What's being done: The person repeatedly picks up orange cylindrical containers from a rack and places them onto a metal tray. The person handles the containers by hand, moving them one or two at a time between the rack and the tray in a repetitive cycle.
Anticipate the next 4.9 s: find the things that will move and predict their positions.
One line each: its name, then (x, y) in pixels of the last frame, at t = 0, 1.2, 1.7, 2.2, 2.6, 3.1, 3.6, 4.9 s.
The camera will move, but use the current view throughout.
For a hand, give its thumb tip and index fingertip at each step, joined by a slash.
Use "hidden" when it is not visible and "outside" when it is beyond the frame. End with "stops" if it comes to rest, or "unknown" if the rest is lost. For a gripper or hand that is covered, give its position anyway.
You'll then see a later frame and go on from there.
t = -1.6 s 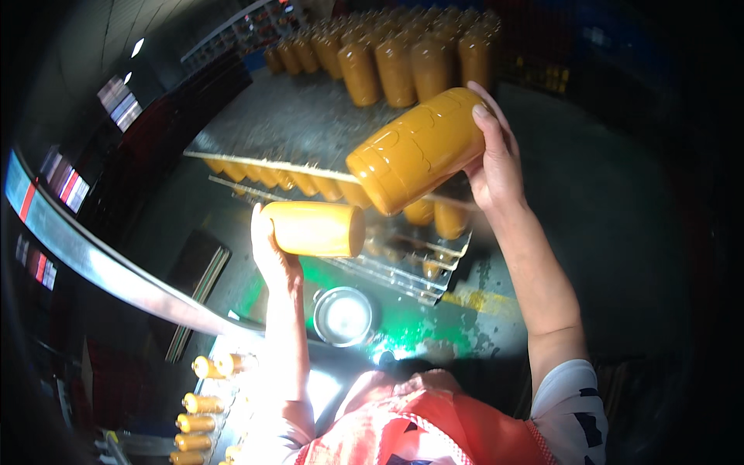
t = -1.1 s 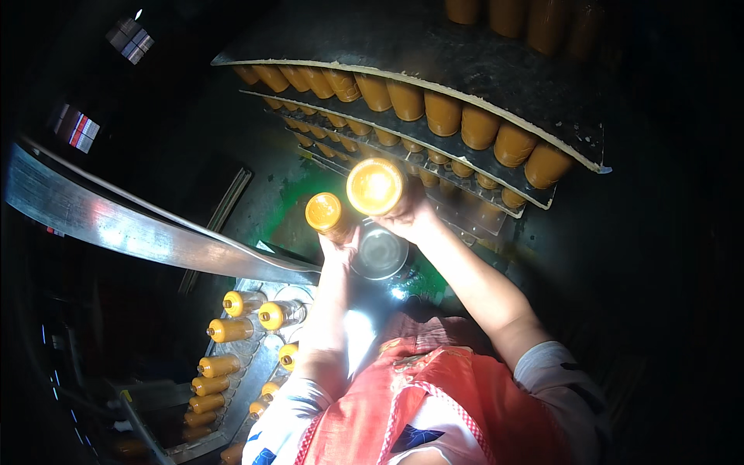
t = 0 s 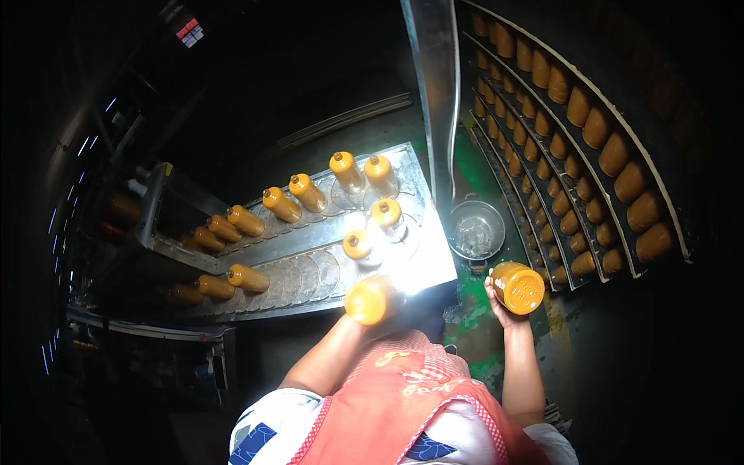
orange bottle: (372, 300) (328, 251) hidden hidden hidden hidden hidden hidden
orange bottle: (517, 287) (365, 234) hidden hidden hidden hidden hidden hidden
orange bottle: (694, 111) (694, 111) (694, 111) (670, 106) (671, 105) (630, 123) (513, 163) (364, 288)
orange bottle: (706, 152) (706, 152) (706, 152) (706, 152) (700, 155) (709, 180) (594, 166) (521, 302)
left hand: (392, 293)/(394, 287) (363, 272)/(366, 263) (603, 165)/(611, 152) (674, 108)/(678, 93) (671, 107)/(673, 94) (583, 81)/(576, 73) (485, 160)/(492, 165) (356, 256)/(373, 259)
right hand: (523, 274)/(501, 267) (406, 265)/(400, 255) (615, 286)/(617, 276) (702, 165)/(710, 149) (694, 150)/(699, 136) unknown

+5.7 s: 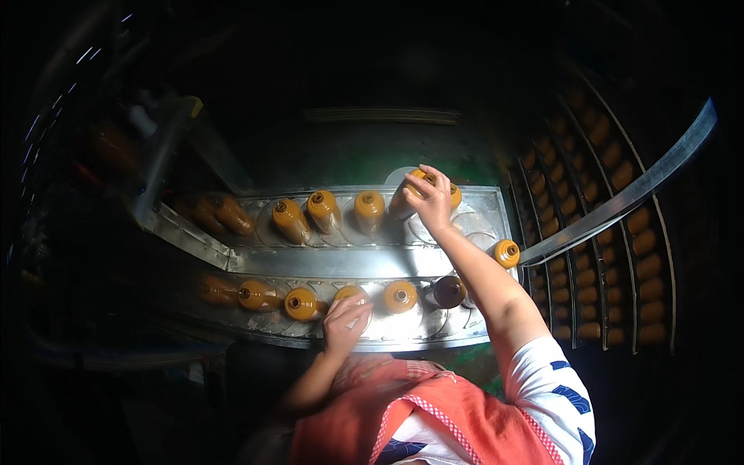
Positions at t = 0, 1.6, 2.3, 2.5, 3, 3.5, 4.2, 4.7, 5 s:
orange bottle: (706, 258) (706, 258) (707, 268) (706, 267) (690, 247) (608, 218) (557, 212) (458, 332) (418, 353)
orange bottle: (705, 289) (705, 289) (705, 289) (704, 312) (699, 334) (677, 283) (607, 267) (544, 363) (509, 361)
left hand: (363, 312)/(367, 304) (635, 306)/(639, 301) unknown
right hand: (408, 193)/(408, 178) (630, 394)/(636, 388) unknown

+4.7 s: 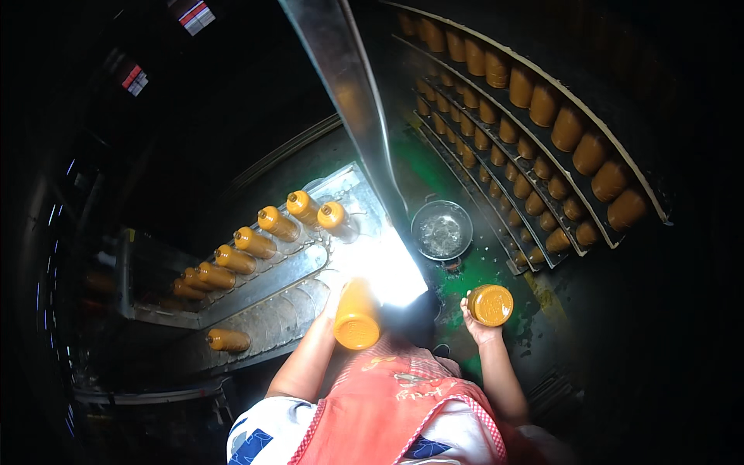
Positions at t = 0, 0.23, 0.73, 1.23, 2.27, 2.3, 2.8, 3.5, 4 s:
orange bottle: (357, 314) (325, 346) (282, 310) (307, 296) hidden hidden hidden hidden hidden
orange bottle: (489, 306) (438, 320) (308, 283) (330, 272) hidden hidden hidden hidden hidden
orange bottle: (697, 118) (697, 118) (697, 118) (697, 118) (697, 118) (697, 118) (697, 118) (686, 136) (699, 138)
orange bottle: hidden hidden hidden hidden hidden hidden (702, 121) (692, 127) (706, 250)
left hand: (349, 274)/(369, 280) (296, 316)/(313, 311) (288, 316)/(282, 306) (262, 319)/(253, 310) (669, 104)/(675, 95) (674, 106)/(680, 96) (682, 110)/(687, 96) (691, 141)/(695, 127) (696, 156)/(704, 148)
right hand: (496, 294)/(477, 290) (466, 301)/(451, 294) (303, 298)/(294, 286) (370, 285)/(363, 273) (666, 291)/(667, 286) (667, 295)/(667, 291) (700, 217)/(703, 206) (690, 129)/(690, 113) (709, 275)/(713, 279)

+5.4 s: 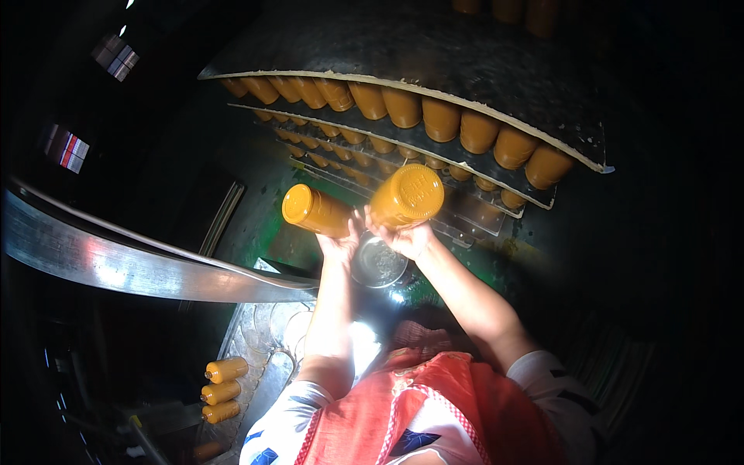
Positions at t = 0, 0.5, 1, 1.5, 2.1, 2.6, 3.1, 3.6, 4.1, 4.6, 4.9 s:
orange bottle: (316, 212) (352, 361) (242, 412) (210, 386) (191, 417) hidden hidden hidden hidden hidden hidden
orange bottle: (406, 199) (456, 300) (431, 343) (202, 392) (197, 399) hidden hidden hidden hidden hidden hidden
orange bottle: outside outside outside outside outside outside outside (509, 17) (484, 9) (462, 21) (428, 64)
orange bottle: (546, 7) (546, 7) (546, 7) (546, 7) (546, 7) (546, 7) (546, 7) (546, 7) (546, 22) (553, 24) (595, 72)
left hand: (315, 215)/(337, 205) (333, 346)/(346, 338) (220, 412)/(216, 408) (221, 378)/(209, 372) (229, 419)/(227, 413) (380, 291)/(384, 282) (506, 22)/(508, 0) (517, 15)/outside (484, 21)/outside (469, 33)/(463, 5) (410, 61)/(382, 33)
right hand: (407, 194)/(374, 202) (454, 281)/(436, 279) (442, 313)/(425, 320) (223, 379)/(210, 371) (247, 386)/(238, 387) (501, 307)/(494, 303) (585, 274)/(581, 268) (618, 142)/(615, 128) (531, 13)/outside (548, 23)/(548, 5) (622, 67)/(623, 55)

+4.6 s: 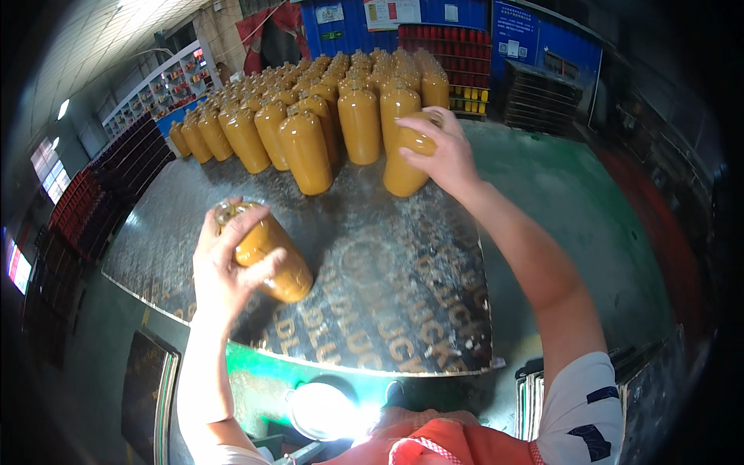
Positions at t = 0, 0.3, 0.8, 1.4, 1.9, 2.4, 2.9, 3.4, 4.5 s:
orange bottle: (264, 251) (235, 379) (251, 441) (236, 403) outside outside hidden outside hidden
orange bottle: (412, 156) (479, 229) (323, 407) (275, 381) (348, 407) (396, 439) outside outside hidden
left hand: (282, 258)/(262, 212) (212, 367)/(167, 340) (217, 445)/(230, 430) (238, 404)/(246, 392) (262, 457)/(271, 445) outside unknown
right hand: (406, 151)/(402, 121) (533, 202)/(532, 168) (403, 406)/(365, 375) (283, 379)/(259, 392) (337, 408)/(312, 420) (389, 446)/(373, 450) outside outside (512, 348)/(508, 348)

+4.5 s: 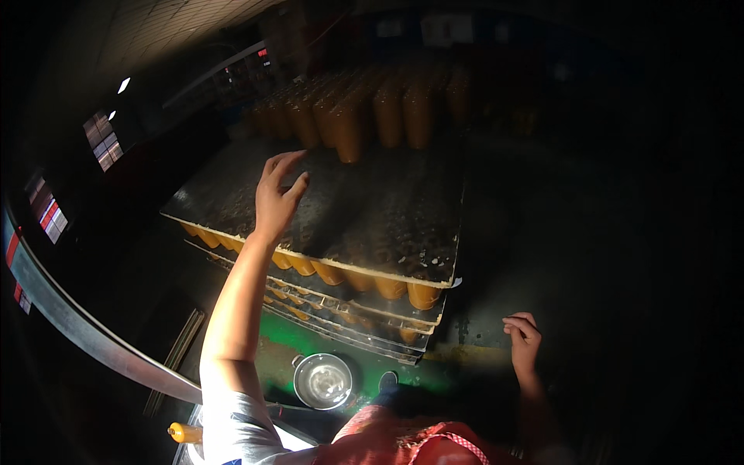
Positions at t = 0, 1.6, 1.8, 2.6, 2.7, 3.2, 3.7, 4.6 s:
orange bottle: (348, 133) (259, 285) (238, 312) (244, 337) (244, 336) (286, 428) outside outside
orange bottle: (417, 116) (399, 195) (323, 222) (269, 306) (275, 306) (372, 361) (343, 436) (217, 403)
left hand: (306, 177)/(305, 153) (204, 266)/(208, 252) (194, 311)/(207, 302) (249, 339)/(258, 328) (252, 337)/(261, 327) (270, 416)/(285, 407) outside outside
right hand: (510, 324)/(505, 321) (451, 161)/(441, 154) (373, 194)/(359, 197) (283, 302)/(266, 311) (286, 304)/(267, 311) (367, 359)/(346, 367) (332, 431)/(316, 435) (216, 411)/(206, 402)

